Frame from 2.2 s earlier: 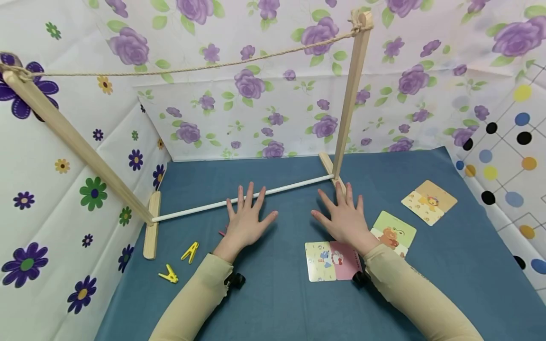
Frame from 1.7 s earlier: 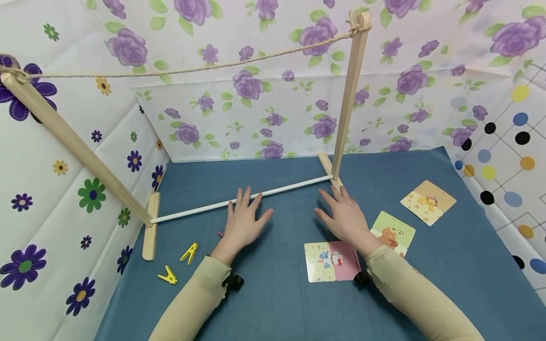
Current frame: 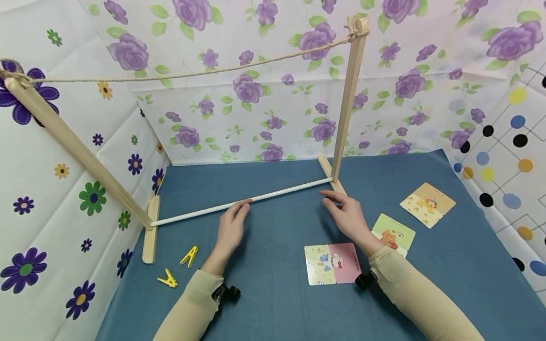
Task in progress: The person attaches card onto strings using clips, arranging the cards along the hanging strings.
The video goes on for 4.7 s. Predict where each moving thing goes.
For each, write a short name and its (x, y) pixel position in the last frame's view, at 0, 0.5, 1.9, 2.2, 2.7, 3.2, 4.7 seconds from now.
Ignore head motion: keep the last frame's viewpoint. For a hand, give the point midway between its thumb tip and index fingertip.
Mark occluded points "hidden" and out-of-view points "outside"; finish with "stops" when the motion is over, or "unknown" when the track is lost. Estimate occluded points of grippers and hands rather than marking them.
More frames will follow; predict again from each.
left hand: (247, 200) (221, 194) (136, 196) (130, 198) (128, 196) (124, 196) (130, 197)
right hand: (318, 194) (328, 183) (343, 151) (341, 152) (336, 151) (331, 155) (332, 157)

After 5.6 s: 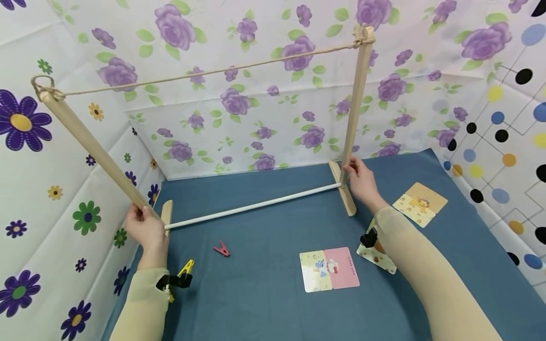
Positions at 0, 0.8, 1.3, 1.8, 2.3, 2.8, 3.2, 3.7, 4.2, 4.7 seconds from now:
wooden rack with string: (253, 207) (268, 201) stops
left hand: (143, 201) (161, 191) (164, 189) (164, 189) (165, 188) (165, 188) (165, 187) (164, 187) (163, 196) (163, 205)
right hand: (340, 162) (358, 162) (360, 162) (360, 162) (361, 162) (361, 162) (360, 162) (361, 163) (366, 178) (373, 186)

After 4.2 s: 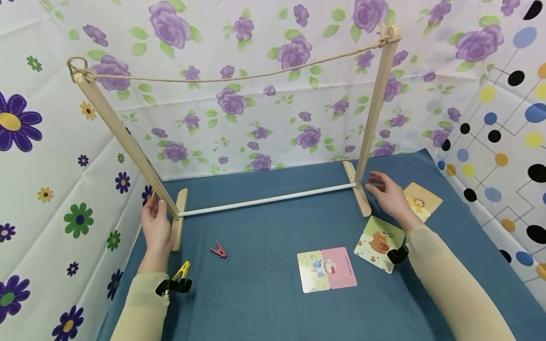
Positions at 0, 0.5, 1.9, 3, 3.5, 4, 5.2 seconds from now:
left hand: (157, 197) (158, 207) (209, 233) (218, 248) stops
right hand: (362, 178) (369, 186) (402, 195) (414, 198) stops

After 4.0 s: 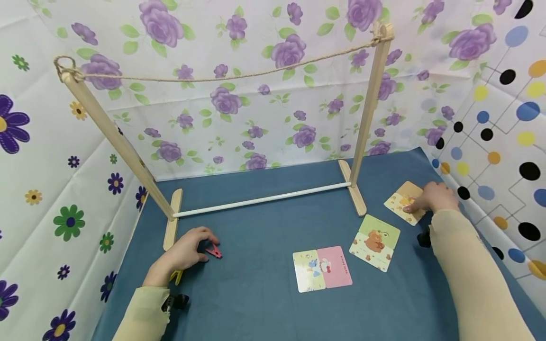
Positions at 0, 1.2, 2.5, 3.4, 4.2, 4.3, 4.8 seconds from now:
red clothespin: (214, 251) (216, 251) (219, 250) (217, 242) (216, 234) stops
left hand: (212, 249) (214, 249) (217, 248) (216, 239) (215, 233) stops
right hand: (411, 199) (412, 197) (409, 197) (413, 193) (415, 189) (415, 187) (415, 192)

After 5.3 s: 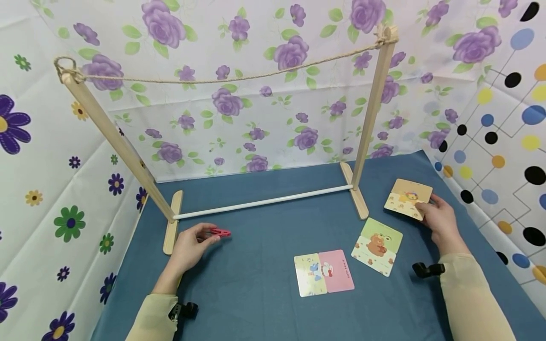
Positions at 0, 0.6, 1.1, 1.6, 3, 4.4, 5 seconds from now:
red clothespin: (220, 232) (225, 229) (229, 226) (238, 222) (266, 208) (284, 169) (295, 138)
orange lion card: (408, 200) (404, 194) (400, 195) (396, 192) (371, 189) (353, 172) (348, 154)
left hand: (217, 230) (220, 228) (225, 225) (233, 221) (259, 207) (275, 170) (286, 141)
right hand: (417, 196) (406, 197) (401, 197) (397, 195) (373, 191) (359, 172) (354, 155)

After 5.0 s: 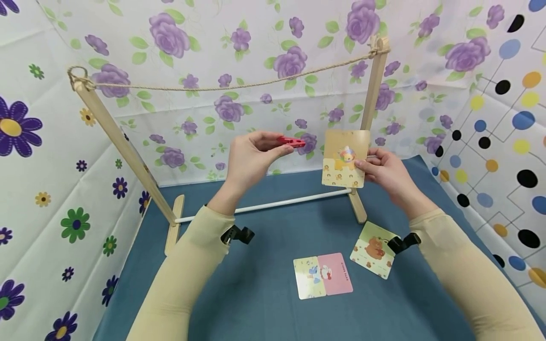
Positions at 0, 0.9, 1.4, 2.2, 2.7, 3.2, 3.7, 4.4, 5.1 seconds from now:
red clothespin: (293, 142) (306, 109) (318, 92) (316, 62) (324, 66) (325, 69) (328, 75) stops
orange lion card: (346, 158) (342, 135) (342, 121) (339, 115) (338, 113) (337, 113) (337, 111) (335, 110) (332, 108)
left hand: (285, 145) (299, 112) (309, 95) (311, 66) (318, 69) (322, 72) stops
right hand: (351, 159) (350, 134) (351, 122) (348, 116) (347, 114) (347, 114) (348, 112) (346, 110) (343, 108)

